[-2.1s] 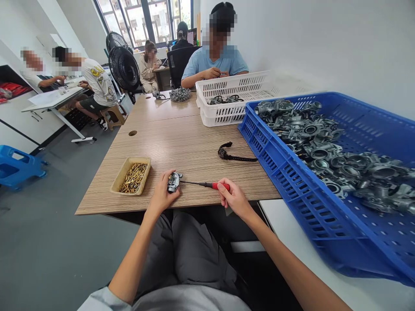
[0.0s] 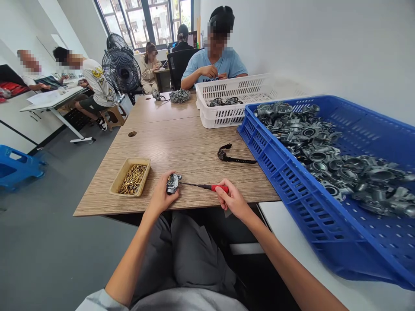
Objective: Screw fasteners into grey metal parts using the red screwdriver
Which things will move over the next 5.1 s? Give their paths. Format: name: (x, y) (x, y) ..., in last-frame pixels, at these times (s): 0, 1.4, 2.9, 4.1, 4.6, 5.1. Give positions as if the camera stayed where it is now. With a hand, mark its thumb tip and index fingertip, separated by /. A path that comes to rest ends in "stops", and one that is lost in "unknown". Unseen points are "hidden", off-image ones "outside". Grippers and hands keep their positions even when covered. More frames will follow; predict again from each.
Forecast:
red-handled screwdriver: (209, 187) (208, 187) (206, 186) (194, 178) stops
grey metal part: (172, 183) (171, 183) (172, 182) (178, 192) (340, 301) outside
left hand: (175, 189)/(175, 172) (176, 189)/(174, 172) (179, 189)/(173, 171) (183, 197)/(180, 182) unknown
right hand: (214, 186)/(219, 191) (213, 188)/(215, 190) (212, 191)/(212, 189) (175, 204)/(177, 180) (303, 294)/(355, 273) outside

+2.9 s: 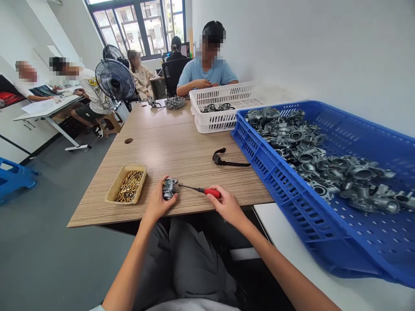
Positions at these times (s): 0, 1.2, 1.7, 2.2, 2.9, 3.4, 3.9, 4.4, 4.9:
red-handled screwdriver: (202, 190) (190, 182) stops
grey metal part: (169, 187) (174, 197) (328, 297) outside outside hidden hidden hidden hidden
grey metal part: hidden hidden hidden hidden hidden hidden (342, 217) (341, 166) (188, 171)
left hand: (176, 194)/(169, 176) (180, 202)/(176, 186) unknown
right hand: (207, 195)/(208, 193) (172, 209)/(173, 185) (296, 293)/(339, 268) outside outside (312, 192)/(317, 190) unknown

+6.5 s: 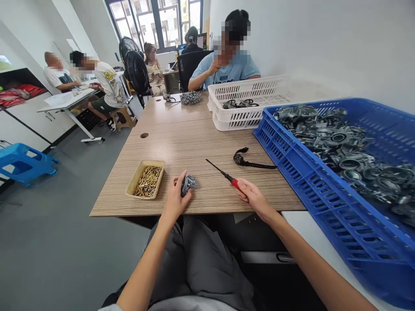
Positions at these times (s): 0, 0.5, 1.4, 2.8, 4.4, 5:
red-handled screwdriver: (229, 177) (230, 185) (226, 186) (224, 189) (222, 188) (221, 187)
right hand: (236, 180)/(233, 187) (238, 184)/(232, 197) (236, 186)/(233, 194) (232, 195)/(226, 188) (235, 185)/(230, 192) (230, 192)/(227, 183)

